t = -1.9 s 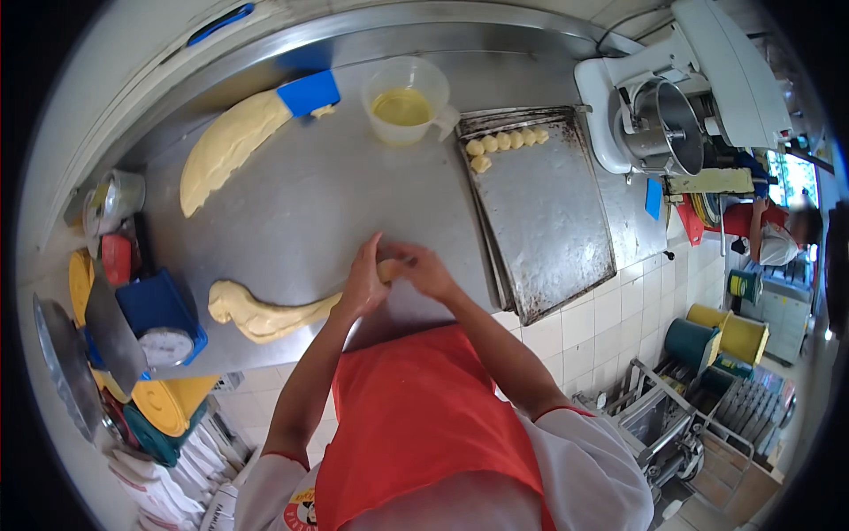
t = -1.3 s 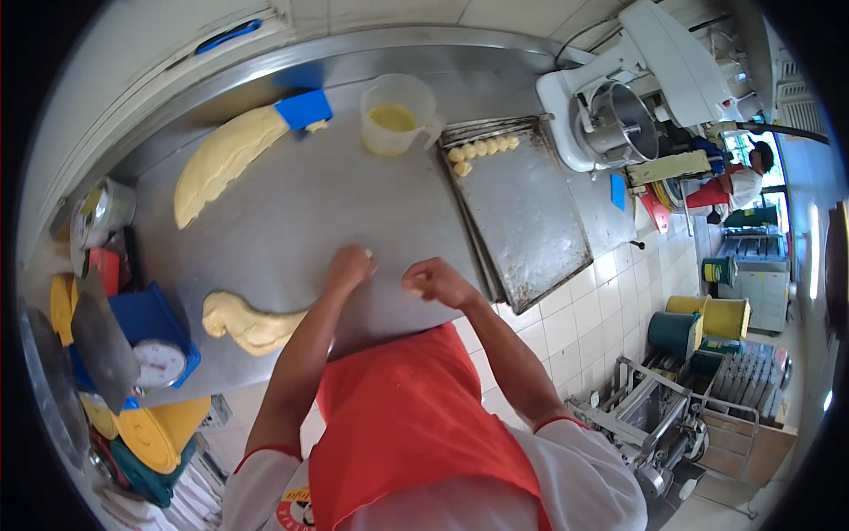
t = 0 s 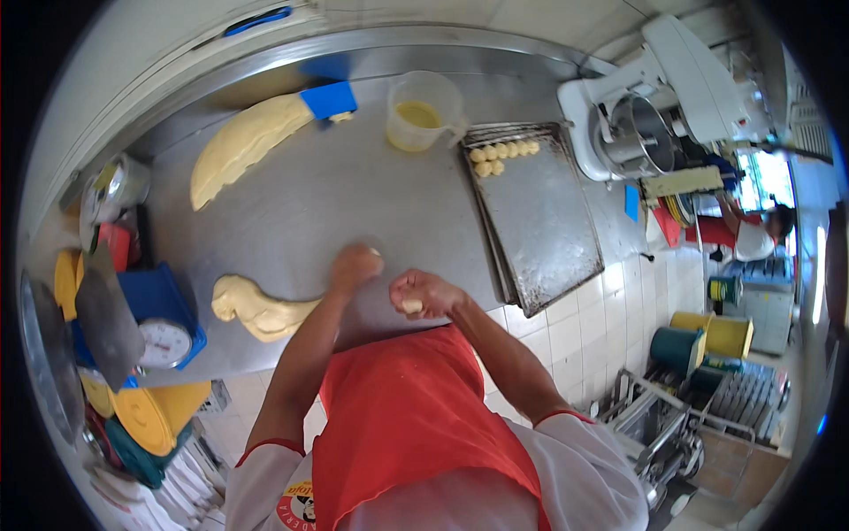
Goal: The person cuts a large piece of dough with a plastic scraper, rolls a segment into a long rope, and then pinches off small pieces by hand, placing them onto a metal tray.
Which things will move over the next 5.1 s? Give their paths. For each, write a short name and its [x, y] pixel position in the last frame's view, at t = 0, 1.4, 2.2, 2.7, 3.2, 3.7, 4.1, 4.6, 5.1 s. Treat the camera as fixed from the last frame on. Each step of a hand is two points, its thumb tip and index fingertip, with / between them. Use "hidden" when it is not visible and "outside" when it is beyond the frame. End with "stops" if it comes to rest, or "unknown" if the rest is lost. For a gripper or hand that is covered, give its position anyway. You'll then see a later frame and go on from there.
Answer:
small dough ball: [411, 305] [522, 173] stops
small dough ball: hidden [421, 292] [533, 172] stops
small dough ball: hidden hidden hidden [394, 298] [542, 177] stops
left hand: [385, 269]/[379, 266] [373, 267]/[366, 263] [374, 281]/[360, 240] [368, 274]/[360, 272] [343, 288]/[341, 250] [368, 287]/[361, 266] [352, 281]/[344, 281] [331, 296]/[335, 271] [248, 315]/[254, 276]
right hand: [402, 282]/[409, 292] [426, 266]/[420, 271] [372, 272]/[365, 261] [386, 278]/[391, 283] [537, 176]/[542, 179] [362, 267]/[360, 266] [358, 287]/[363, 296] [556, 178]/[554, 178] [357, 291]/[339, 272]

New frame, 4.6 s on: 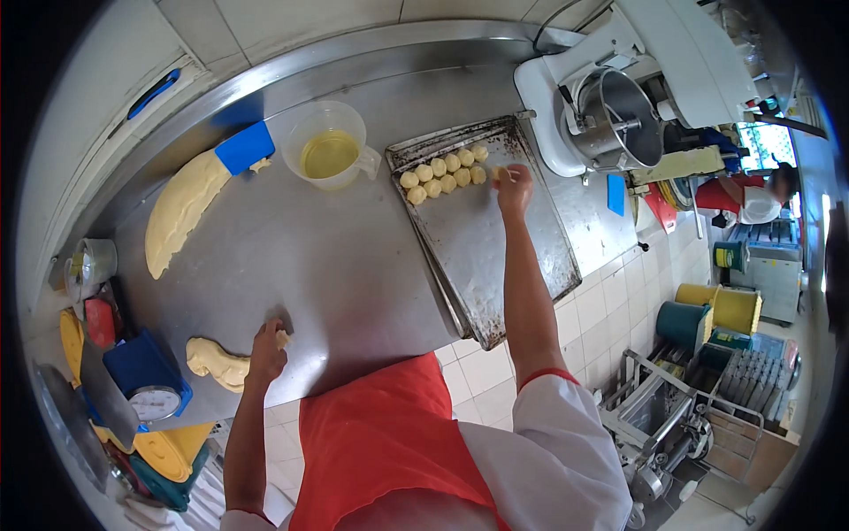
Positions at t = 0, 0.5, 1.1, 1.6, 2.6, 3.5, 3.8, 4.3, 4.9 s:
long dough rope: [231, 370] [240, 376] [275, 358] [218, 308] [262, 325] [277, 306] [288, 315] [273, 334] [247, 317]
left hand: [280, 349]/[278, 325] [218, 377]/[212, 343] [275, 391]/[264, 367] [193, 297]/[168, 289] [261, 354]/[238, 327] [336, 249]/[306, 224] [355, 325]/[334, 293] [280, 351]/[270, 333] [240, 330]/[215, 317]
right hand: [499, 170]/[498, 170] [298, 345]/[277, 331] [345, 350]/[333, 323] [240, 250]/[245, 214] [302, 325]/[292, 297] [348, 260]/[359, 229] [370, 316]/[364, 285] [304, 366]/[292, 337] [284, 299]/[284, 265]

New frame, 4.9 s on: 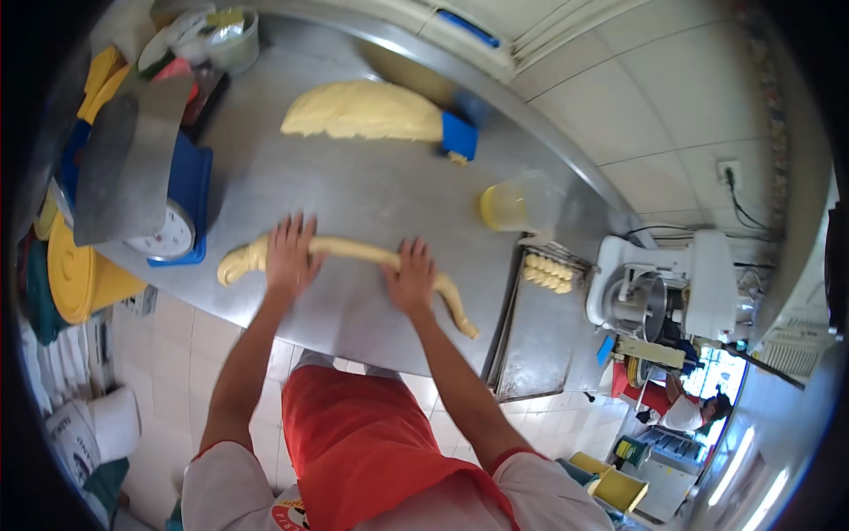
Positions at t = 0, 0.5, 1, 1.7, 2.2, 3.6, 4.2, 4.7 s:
long dough rope: [356, 250] [364, 274] [364, 274] [333, 268] [353, 245] [369, 275] [359, 269] [385, 281]
small dough ball: hidden hidden hidden hidden hidden hidden [501, 369] [537, 287]
left hand: [327, 252]/[309, 218] [366, 311]/[345, 283] [326, 246]/[335, 243] [313, 272]/[309, 242] [403, 272]/[403, 237] [476, 332]/[482, 306] [464, 311]/[457, 305] [452, 311]/[462, 293]
right hand: [388, 263]/[409, 238] [511, 195]/[511, 193] [450, 226]/[450, 212] [344, 266]/[356, 243] [411, 272]/[429, 254] [483, 324]/[482, 316] [486, 341]/[477, 349] [515, 281]/[522, 282]

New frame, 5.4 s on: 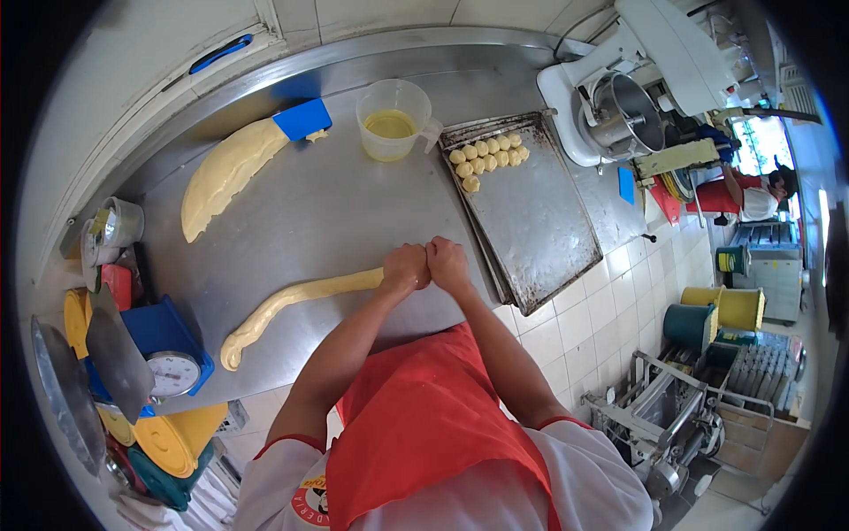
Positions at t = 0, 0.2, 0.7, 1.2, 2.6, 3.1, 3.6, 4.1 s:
long dough rope: [305, 289] [297, 298] [311, 292] [296, 293] [285, 302] [297, 297] [281, 302] [286, 301]
small dough ball: hidden [449, 263] [477, 179] stops
small dough ball: hidden hidden hidden hidden [414, 294] [499, 173] stops
left hand: [420, 269]/[413, 266] [410, 256]/[402, 257] [399, 270]/[397, 236] [404, 268]/[400, 267] [380, 268]/[374, 267] [368, 277]/[367, 240] [377, 275]/[374, 268] [368, 266]/[363, 259]
right hand: [426, 246]/[431, 250] [447, 256]/[442, 260] [445, 214]/[453, 204] [408, 245]/[412, 246] [402, 277]/[399, 283] [488, 178]/[503, 179] [376, 251]/[378, 256] [480, 217]/[475, 215]

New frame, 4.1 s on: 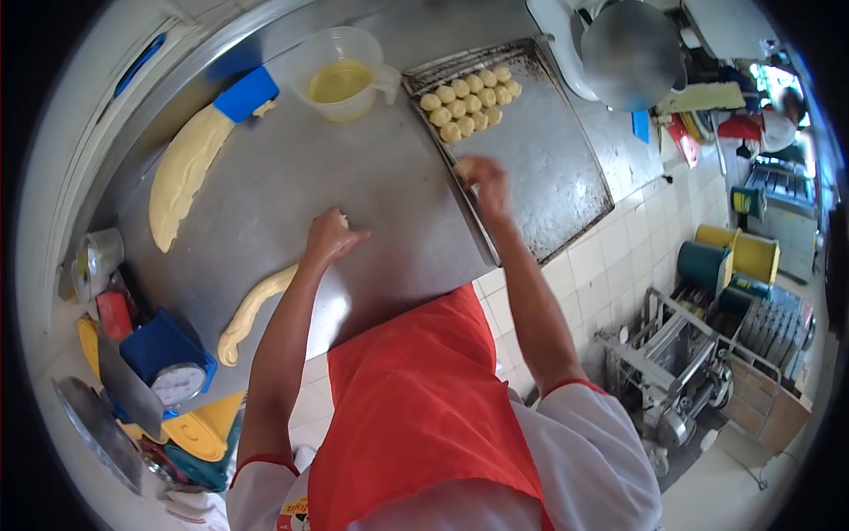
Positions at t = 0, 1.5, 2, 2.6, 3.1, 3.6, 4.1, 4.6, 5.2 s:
long dough rope: [269, 287] [265, 286] [258, 294] [263, 292] [317, 311] [306, 313] [320, 299] [303, 315] [290, 324]
small dough ball: [466, 169] [505, 112] stops
small dough ball: hidden hidden hidden [377, 272] [457, 150] stops
small dough ball: hidden hidden hidden hidden hidden hidden [493, 164] [471, 143] [471, 143]
left hand: [351, 234]/[345, 225] [325, 242]/[322, 217] [334, 249]/[325, 224] [351, 237]/[342, 241] [402, 256]/[391, 221] [408, 247]/[404, 242] [419, 239]/[408, 225] [386, 260]/[371, 219] [375, 234]/[366, 237]
right hand: [472, 167]/[468, 165] [522, 106]/[525, 106] [328, 241]/[327, 232] [392, 257]/[386, 261] [436, 178]/[449, 158] [402, 224]/[408, 226] [489, 162]/[489, 156] [392, 241]/[390, 224] [420, 252]/[414, 256]

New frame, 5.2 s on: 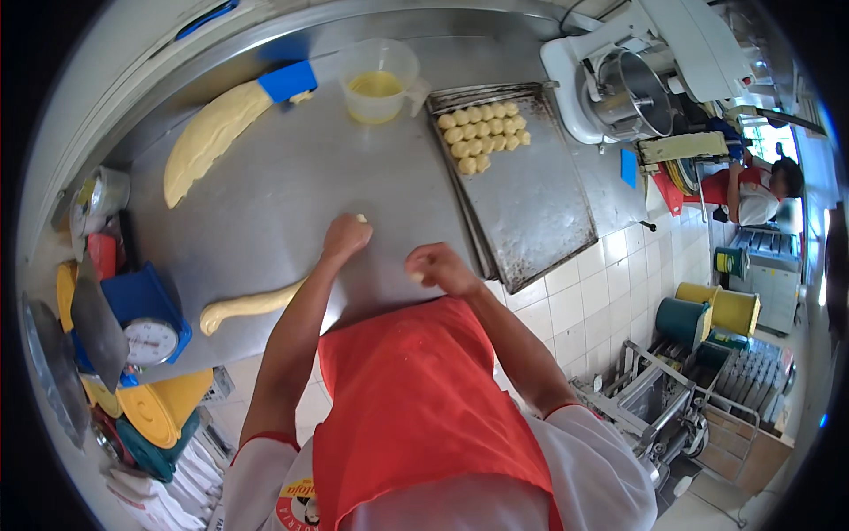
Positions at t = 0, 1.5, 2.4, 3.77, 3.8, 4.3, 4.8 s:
long dough rope: [281, 297] [364, 268] [335, 269] [321, 281] [322, 281] [341, 271] [325, 274]
small dough ball: [418, 275] [502, 162] stops
small dough ball: hidden [530, 189] [514, 160] stops
small dough ball: hidden hidden hidden [457, 267] [466, 272] [534, 163] [541, 159]
left hand: [384, 231]/[374, 233] [506, 239]/[476, 234] [440, 245]/[433, 246] [428, 229]/[420, 230] [425, 221]/[417, 224] [418, 249]/[419, 218] [423, 251]/[419, 243]
right hand: [425, 251]/[417, 256] [522, 187]/[522, 184] [445, 224]/[450, 229] [450, 236]/[452, 237] [458, 242]/[456, 245] [525, 164]/[536, 160] [419, 224]/[419, 230]

